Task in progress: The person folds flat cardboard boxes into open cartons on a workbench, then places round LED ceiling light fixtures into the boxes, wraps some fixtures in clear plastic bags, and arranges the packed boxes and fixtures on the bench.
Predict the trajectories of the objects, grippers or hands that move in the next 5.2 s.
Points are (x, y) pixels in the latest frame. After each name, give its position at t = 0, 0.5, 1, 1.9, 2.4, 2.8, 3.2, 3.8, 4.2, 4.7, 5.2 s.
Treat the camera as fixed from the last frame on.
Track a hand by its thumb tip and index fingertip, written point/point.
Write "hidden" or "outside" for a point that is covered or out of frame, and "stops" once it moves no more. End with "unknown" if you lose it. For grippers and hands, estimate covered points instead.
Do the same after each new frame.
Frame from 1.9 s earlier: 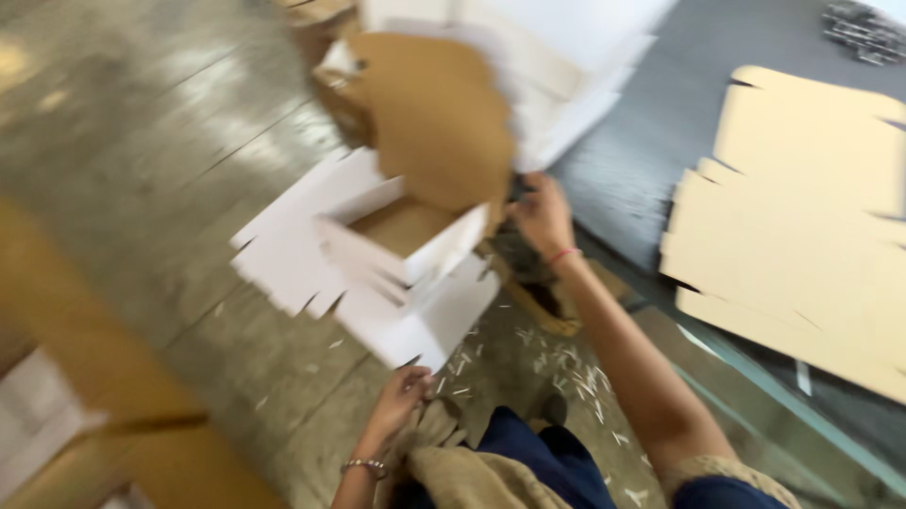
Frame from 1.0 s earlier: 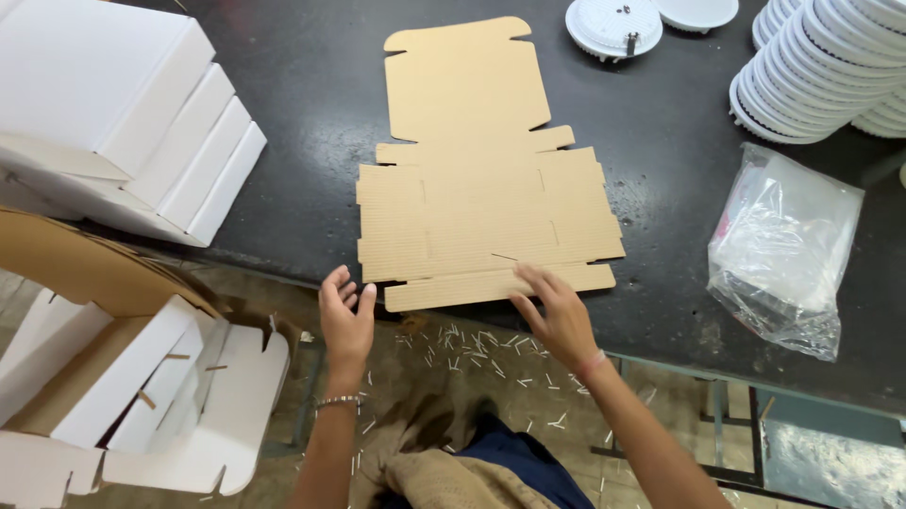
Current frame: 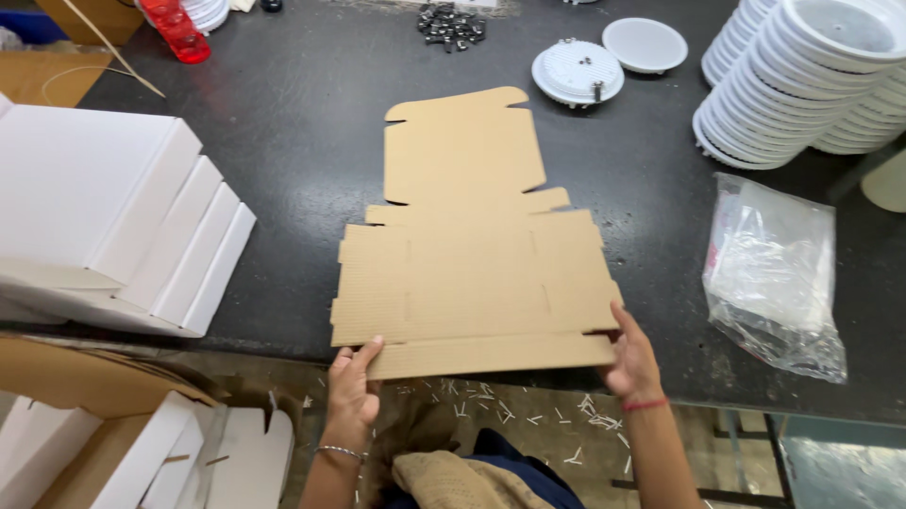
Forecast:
brown and white folding cardboard box: (474, 254) (505, 245) (500, 249) (499, 250) (500, 255) (497, 251) (498, 245) (499, 240) (510, 231) stops
left hand: (379, 341)/(370, 333) (461, 348)/(452, 310) (476, 311)/(471, 292) (477, 251)/(474, 231) (425, 195)/(429, 219) (351, 248)/(373, 244) (457, 424)/(449, 381) (454, 349)/(442, 311) (410, 185)/(435, 189) (419, 207)/(447, 217) (455, 239)/(430, 215)
right hand: (615, 310)/(599, 306) (568, 339)/(583, 314) (551, 302)/(539, 297) (533, 251)/(542, 234) (578, 199)/(560, 230) (648, 280)/(619, 281) (523, 424)/(532, 400) (525, 368)/(514, 353) (526, 348)/(522, 342) (525, 354)/(525, 348) (510, 366)/(482, 350)

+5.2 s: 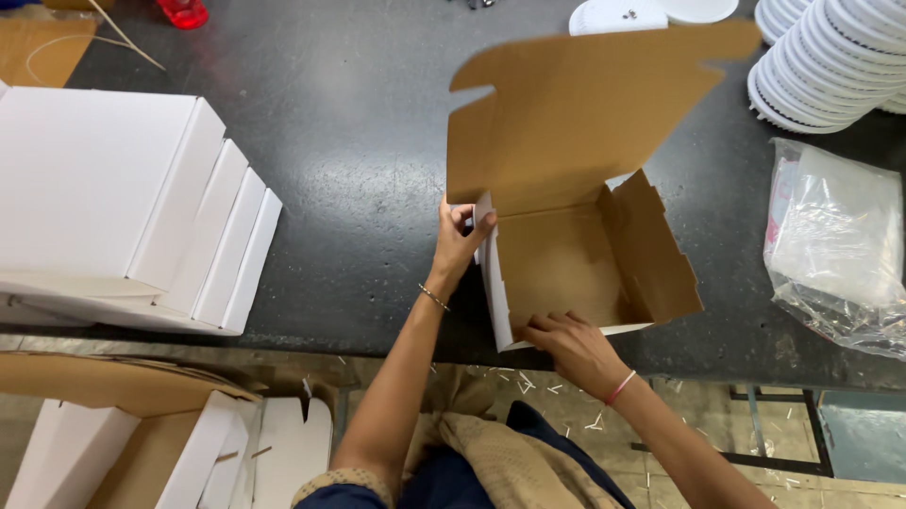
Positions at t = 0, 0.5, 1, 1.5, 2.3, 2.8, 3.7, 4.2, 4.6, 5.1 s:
brown and white folding cardboard box: (552, 205) (552, 208) (549, 206) (525, 211) (543, 220) (549, 210) (603, 206) (585, 195) (589, 191) (585, 198)
left hand: (493, 216)/(462, 191) (492, 225)/(463, 207) (487, 222)/(458, 205) (492, 300)/(469, 292) (547, 317)/(527, 295) (504, 275)/(508, 261) (579, 318)/(561, 299) (553, 285)/(537, 262) (567, 286)/(557, 276) (581, 286)/(552, 291)
right hand: (557, 348)/(527, 333) (530, 353)/(546, 322) (533, 353)/(553, 315) (582, 316)/(566, 297) (555, 320)/(575, 313) (531, 350)/(553, 328) (648, 282)/(620, 265) (617, 253)/(595, 240) (598, 292)/(594, 260) (573, 288)/(590, 269)

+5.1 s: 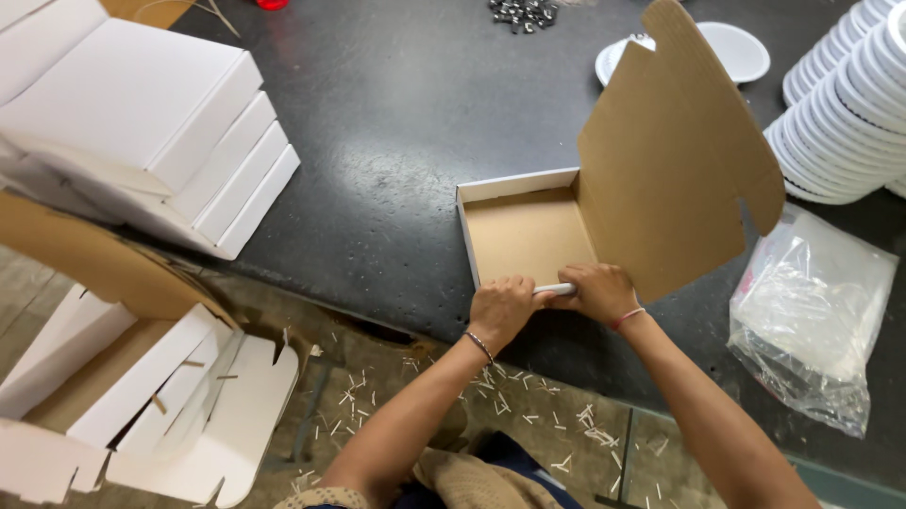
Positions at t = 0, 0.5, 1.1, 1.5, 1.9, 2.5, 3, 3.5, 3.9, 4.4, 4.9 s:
brown and white folding cardboard box: (580, 219) (558, 233) (574, 229) (577, 233) (563, 240) (537, 223) (366, 168) stops
single clear plastic bag: hidden hidden hidden hidden hidden hidden hidden hidden hidden (749, 365) (698, 338)
left hand: (555, 299)/(528, 298) (607, 354)/(606, 348) (499, 292)/(498, 319) (443, 261)/(451, 275) (481, 258)/(482, 266) (379, 253)/(381, 256) (328, 349)/(327, 324) (401, 371)/(417, 338) (505, 386)/(514, 356) (673, 410)/(687, 371) (690, 250)/(688, 255)
right hand: (549, 300)/(570, 286) (599, 321)/(590, 294) (597, 362)/(590, 352) (595, 370)/(587, 360) (580, 386)/(567, 373) (526, 364)/(515, 348) (367, 293)/(358, 262) (521, 347)/(521, 333) (771, 393)/(813, 381) (738, 388)/(728, 373) (790, 317)/(788, 304)

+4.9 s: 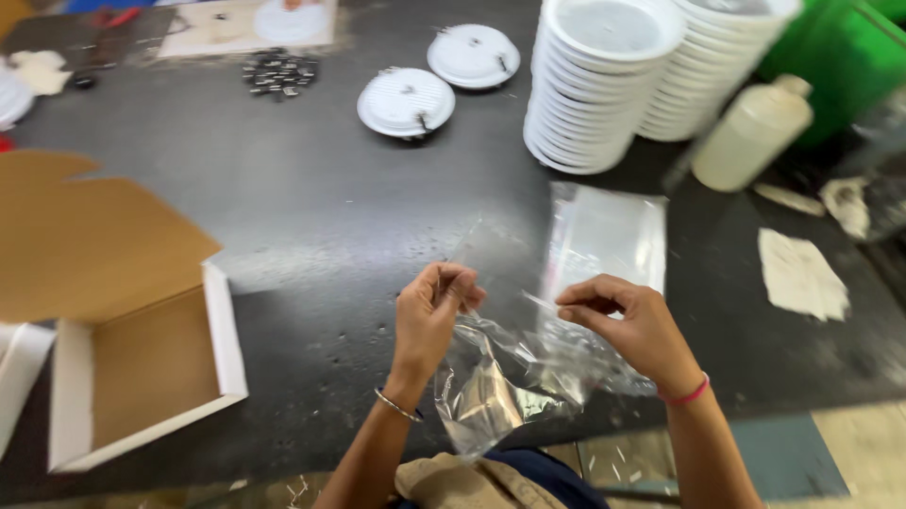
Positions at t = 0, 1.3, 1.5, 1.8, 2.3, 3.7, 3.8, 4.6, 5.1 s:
single clear plastic bag: (503, 361) (359, 339) (379, 347) (387, 329) (402, 320) (373, 279) (370, 293) (336, 293) (317, 298)
left hand: (469, 276)/(474, 278) (403, 285)/(387, 234) (341, 257)/(336, 248) (335, 240)/(330, 240) (331, 251)/(339, 273) (364, 370)/(364, 316) (377, 380)/(379, 327) (378, 388)/(393, 348) (347, 363)/(348, 329)
right hand: (564, 310)/(562, 296) (409, 277)/(412, 261) (426, 282)/(426, 276) (428, 254)/(429, 245) (447, 242)/(449, 261) (401, 350)/(381, 320) (385, 329)/(368, 291) (310, 294)/(328, 236) (398, 332)/(388, 334)

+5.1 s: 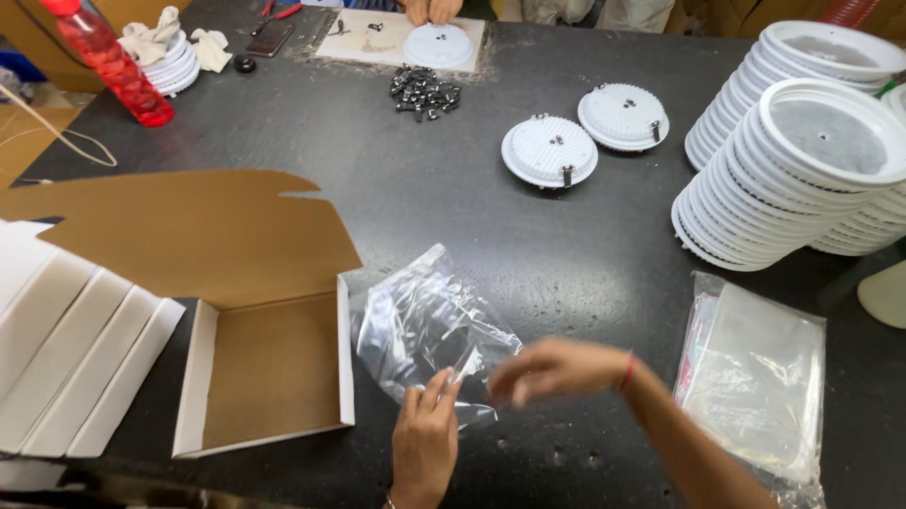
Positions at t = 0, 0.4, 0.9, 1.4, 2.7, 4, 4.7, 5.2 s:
single clear plastic bag: (432, 332) (417, 350) (406, 344) (408, 340) (422, 339) (393, 320) (459, 304) (479, 289)
round white LED light fixture: (549, 150) (549, 153) (547, 187) (568, 375) (612, 239) (612, 239) (610, 273) (614, 290)
round white LED light fixture: hidden hidden hidden (543, 321) (552, 330) (499, 327) stops
left hand: (448, 407)/(457, 373) (416, 419)/(436, 370) (399, 402)/(403, 350) (396, 377)/(395, 330) (488, 350)/(494, 344) (439, 330)/(431, 319) (532, 331)/(533, 316) (548, 311)/(546, 305)
right hand: (518, 396)/(496, 390) (577, 175)/(570, 172) (584, 207)/(588, 191) (633, 376)/(618, 371) (511, 385)/(497, 342) (625, 339)/(641, 314) (597, 330)/(593, 304) (582, 343)/(561, 311)

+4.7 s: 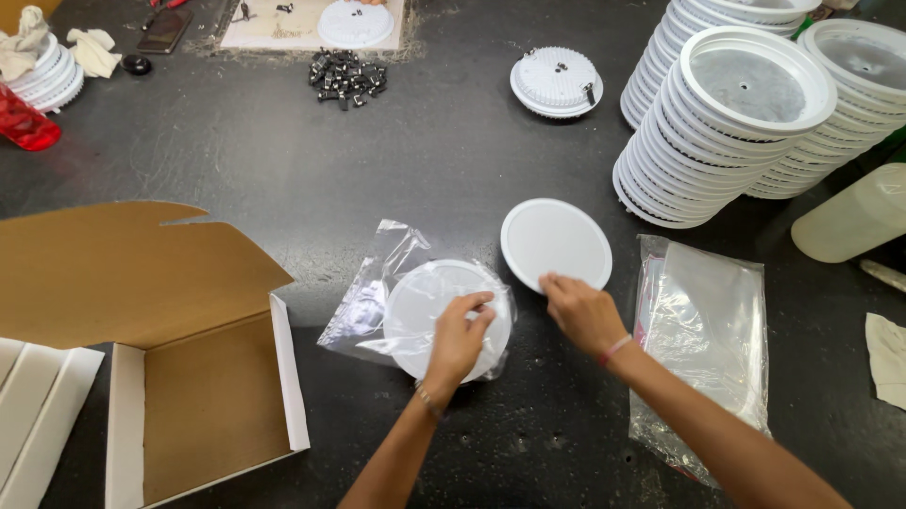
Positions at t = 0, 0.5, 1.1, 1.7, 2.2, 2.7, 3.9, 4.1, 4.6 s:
single clear plastic bag: (411, 300) (431, 280) (427, 278) (352, 286) (335, 278) (367, 308) (384, 340) (386, 342) (388, 335)
round white LED light fixture: (556, 247) (559, 266) stops
round white LED light fixture: (447, 321) (447, 321) (447, 321) (447, 321) (448, 314) (529, 358) (431, 358) (411, 335) (379, 333)
left hand: (487, 316)/(487, 300) (504, 292)/(501, 285) (510, 292)/(500, 288) (406, 257)/(419, 257) (354, 266)/(358, 246) (412, 345)/(416, 280) (447, 396)/(467, 343) (441, 407)/(477, 351) (396, 449)/(376, 363)
right hand: (553, 304)/(546, 279) (537, 321)/(513, 291) (567, 245)/(597, 217) (572, 265)/(585, 242) (437, 363)/(427, 329) (589, 314)/(580, 307) (495, 364)/(484, 352) (472, 332)/(462, 330) (450, 327)/(441, 317)

